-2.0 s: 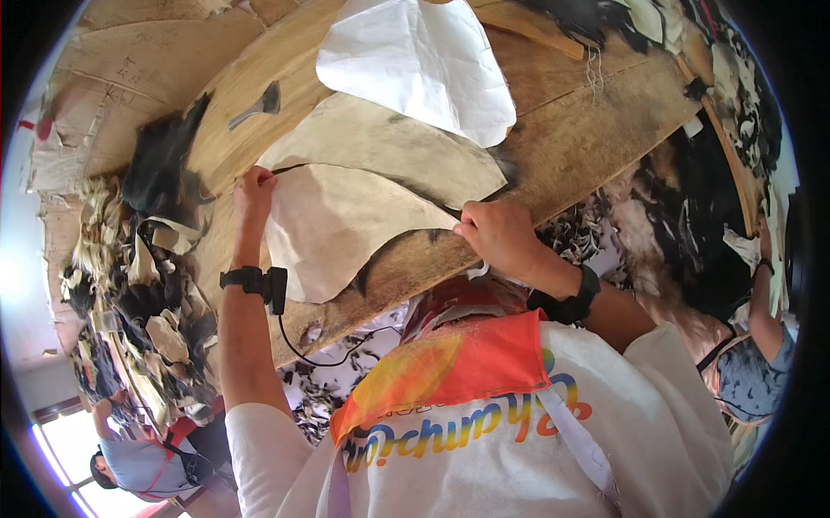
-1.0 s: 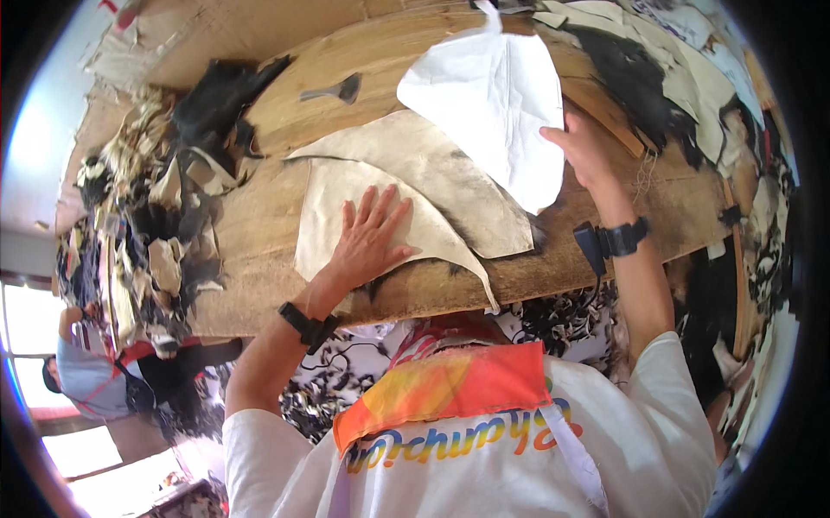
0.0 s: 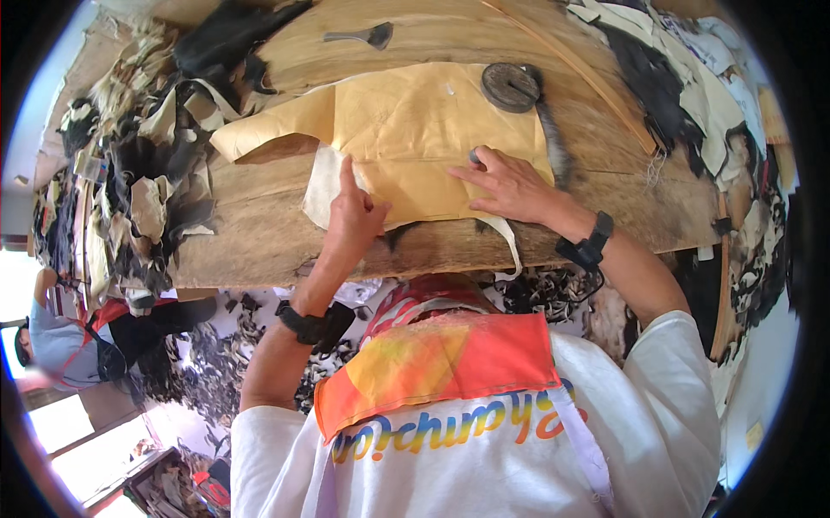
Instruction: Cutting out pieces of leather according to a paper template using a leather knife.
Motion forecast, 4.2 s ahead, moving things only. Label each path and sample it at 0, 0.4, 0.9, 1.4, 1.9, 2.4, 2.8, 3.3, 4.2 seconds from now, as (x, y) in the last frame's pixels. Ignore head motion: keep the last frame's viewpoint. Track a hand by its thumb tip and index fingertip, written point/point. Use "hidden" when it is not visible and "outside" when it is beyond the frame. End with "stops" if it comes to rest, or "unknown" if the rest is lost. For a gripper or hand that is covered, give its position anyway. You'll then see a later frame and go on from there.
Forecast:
white and tan paper template: (415, 140) (418, 141) (434, 128) (439, 139) (433, 139) (429, 141) (432, 139) (437, 140) (445, 140)
left hand: (385, 205)/(348, 161) (387, 205)/(389, 172) (375, 165)/(376, 143) (374, 206)/(377, 191) (373, 205)/(375, 191) (376, 210)/(380, 195) (373, 203)/(376, 191) (374, 207)/(373, 194) (366, 206)/(366, 193)
right hand: (476, 204)/(456, 170) (469, 205)/(456, 173) (447, 220)/(431, 170) (493, 189)/(486, 187) (498, 236)/(511, 235) (502, 238)/(513, 240) (507, 232)/(515, 233) (511, 237)/(520, 242) (518, 230)/(530, 217)

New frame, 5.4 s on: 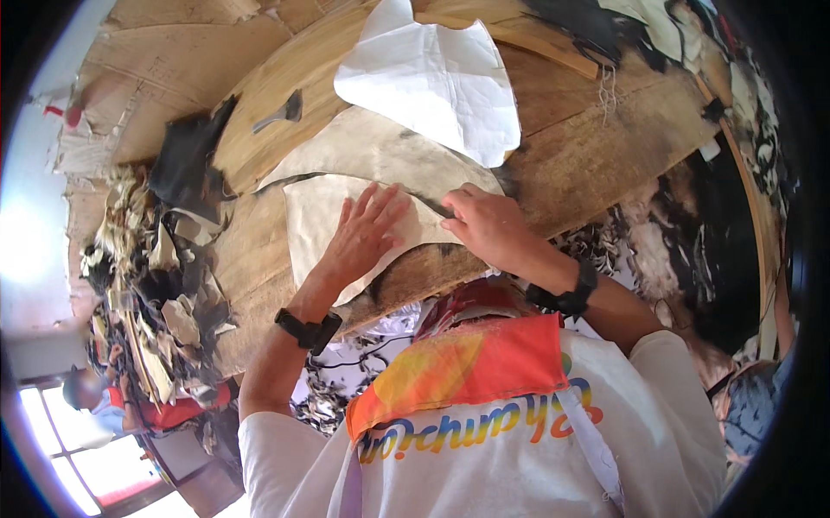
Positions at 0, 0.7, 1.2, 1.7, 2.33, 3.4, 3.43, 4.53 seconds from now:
cream hide piece with thin tail: (340, 231) (339, 222) (338, 224) (336, 223) (339, 214) (332, 219) (331, 216) (318, 225)
left hand: (396, 243)/(405, 199) (396, 244)/(409, 207) (403, 249)/(420, 213) (408, 248)/(421, 210) (419, 210)/(428, 198) (412, 204)/(418, 203) (411, 206)/(417, 204) (400, 217)/(407, 211)
right hand: (448, 221)/(452, 210) (446, 231)/(456, 230) (463, 218)/(462, 209) (441, 216)/(448, 207) (435, 220)/(446, 210) (459, 205)/(467, 200) (479, 193)/(485, 188) (647, 111)/(647, 113)

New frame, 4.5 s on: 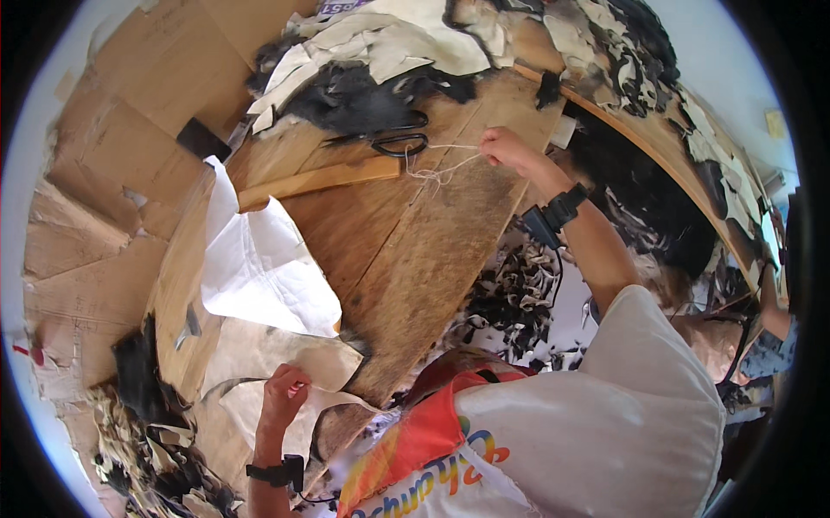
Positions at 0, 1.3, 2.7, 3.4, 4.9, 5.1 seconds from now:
needle with white thread: (441, 164) (363, 270) (370, 303) (359, 318) (343, 326) (341, 312)
left hand: (306, 388)/(307, 382) (312, 380)/(312, 377) (317, 376)/(315, 374) (315, 370)/(314, 369) (313, 360)/(307, 353) (312, 362)/(308, 355)
right hand: (479, 150)/(479, 152) (358, 332)/(353, 333) (334, 365)/(333, 361) (330, 368)/(325, 345) (318, 367)/(289, 356) (318, 385)/(316, 380)

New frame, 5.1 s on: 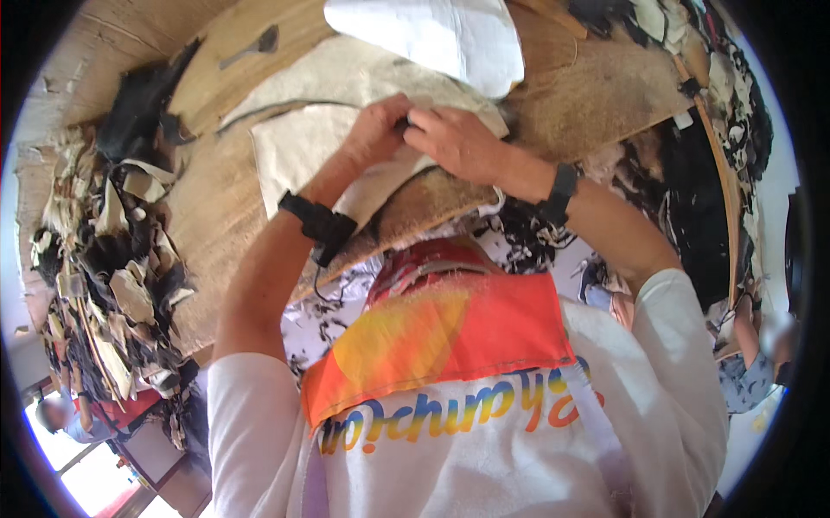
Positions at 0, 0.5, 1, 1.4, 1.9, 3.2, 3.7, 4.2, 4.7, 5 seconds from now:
needle with white thread: (551, 71) (525, 115) (499, 157) (461, 155) (459, 167) (440, 164) (464, 189) (469, 192) (442, 172) (424, 137)
left hand: (406, 130)/(412, 118) (409, 140)/(411, 131) (411, 142)/(411, 136) (411, 139)/(411, 136) (411, 141)/(410, 137) (419, 140)/(416, 132) (406, 128)/(408, 126) (407, 129)/(404, 127) (414, 121)/(414, 122) (407, 106)/(417, 114)
right hand: (421, 147)/(422, 140) (405, 172)/(410, 170) (568, 153)/(564, 156) (488, 164)/(495, 160) (497, 198)/(497, 197) (459, 179)/(462, 183) (500, 258)/(493, 260) (512, 269)/(514, 268) (443, 155)/(443, 160) (455, 139)/(461, 149)

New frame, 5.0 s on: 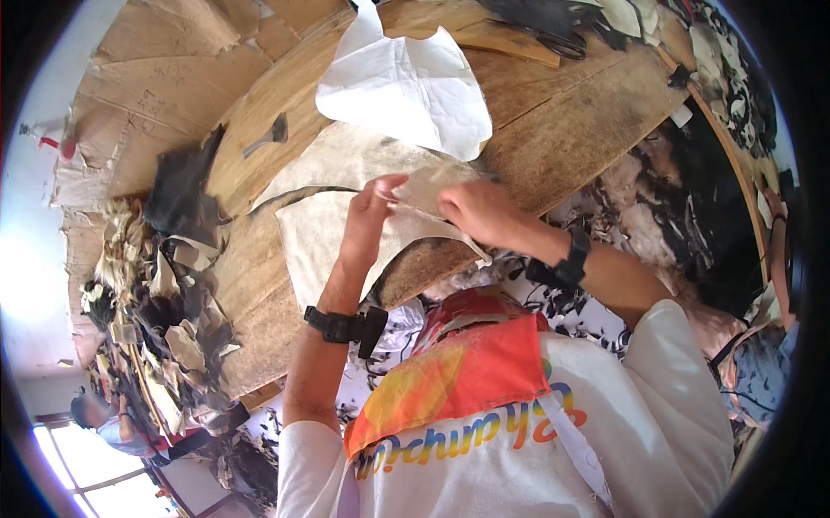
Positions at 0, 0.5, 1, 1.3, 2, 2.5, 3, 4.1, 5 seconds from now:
cream hide piece with thin tail: (332, 233) (335, 233) (329, 233) (335, 233) (338, 234) (343, 236) (339, 239) (339, 239) (350, 239)
needle with white thread: (415, 207) (438, 264) (396, 202) (442, 243) (506, 176) (442, 212) (411, 181) (476, 105) (504, 178)
left hand: (395, 183)/(408, 187) (406, 200)/(403, 198) (397, 189)/(405, 189) (409, 201)/(403, 198) (413, 202)/(407, 202) (411, 202)/(406, 201) (406, 190)/(406, 180) (324, 314)/(326, 319) (297, 211)/(290, 213)
right hand: (443, 204)/(452, 211) (477, 309)/(480, 312) (435, 184)/(441, 190) (480, 267)/(486, 273) (435, 205)/(437, 199) (409, 189)/(418, 203) (409, 182)/(410, 196) (507, 28)/(488, 20) (421, 228)/(411, 228)

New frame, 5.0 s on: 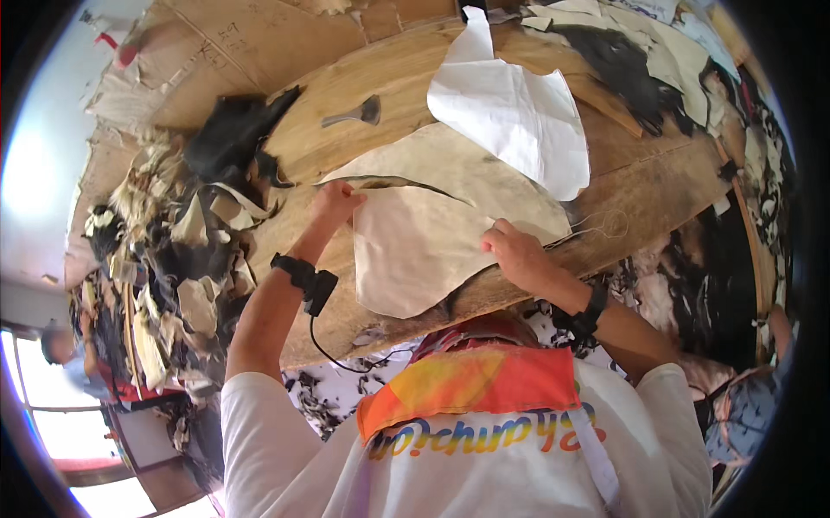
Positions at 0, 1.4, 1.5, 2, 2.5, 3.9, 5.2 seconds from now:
left hand: (361, 198)/(351, 197) (367, 184)/(356, 187) (366, 183)/(355, 186) (365, 186)/(355, 188) (364, 190)/(353, 191) (374, 185)/(376, 178) (372, 185)/(373, 178)
right hand: (498, 249)/(489, 247) (428, 286)/(433, 281) (426, 285)/(430, 280) (472, 255)/(479, 253) (475, 262)/(482, 259) (394, 185)/(399, 177) (393, 183)/(398, 179)

